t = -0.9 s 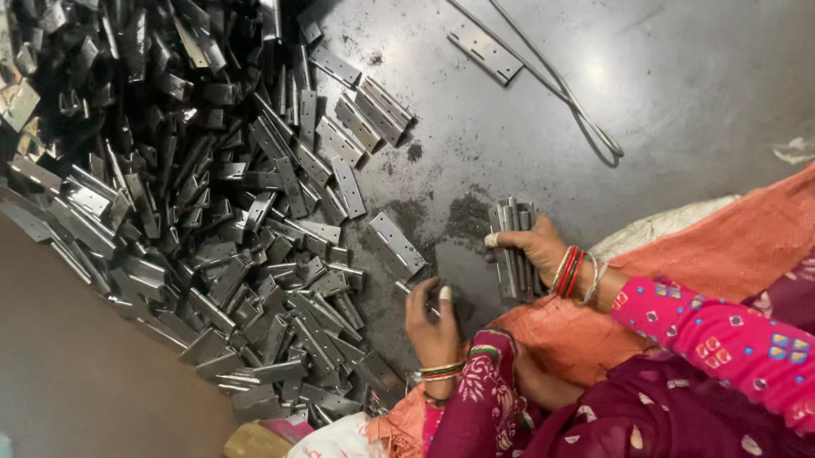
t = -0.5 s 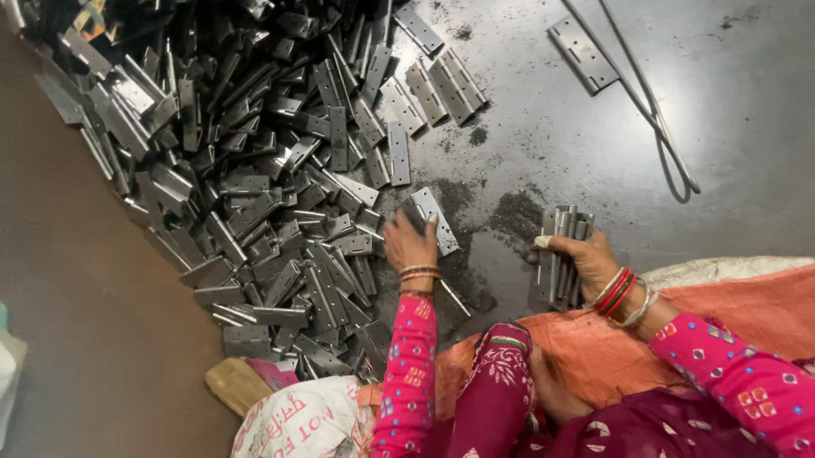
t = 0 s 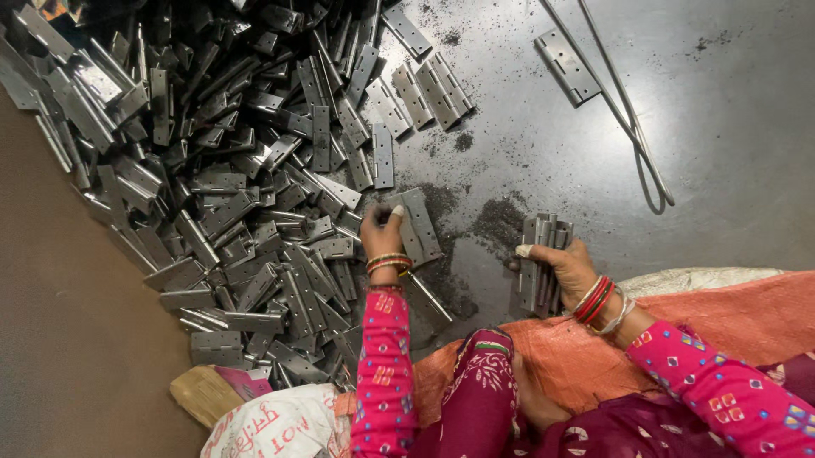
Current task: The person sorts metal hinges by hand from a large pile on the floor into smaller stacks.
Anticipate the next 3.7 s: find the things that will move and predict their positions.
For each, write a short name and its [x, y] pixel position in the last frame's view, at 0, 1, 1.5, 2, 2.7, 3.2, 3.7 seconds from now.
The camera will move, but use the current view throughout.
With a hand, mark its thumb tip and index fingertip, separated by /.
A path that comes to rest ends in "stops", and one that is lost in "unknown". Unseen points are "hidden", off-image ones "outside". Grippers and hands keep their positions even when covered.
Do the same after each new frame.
steel hinge: [415, 226] [518, 268] [504, 243] [504, 243] [504, 243] [504, 243] [499, 249]
steel hinge: [427, 302] [427, 302] [427, 293] [426, 292] [386, 287] [443, 277] [499, 238]
left hand: [403, 203]/[390, 203] [497, 257]/[493, 241] [444, 294]/[402, 277] [443, 289]/[402, 280] [382, 288]/[374, 282] [438, 257]/[422, 243] [509, 241]/[467, 211]

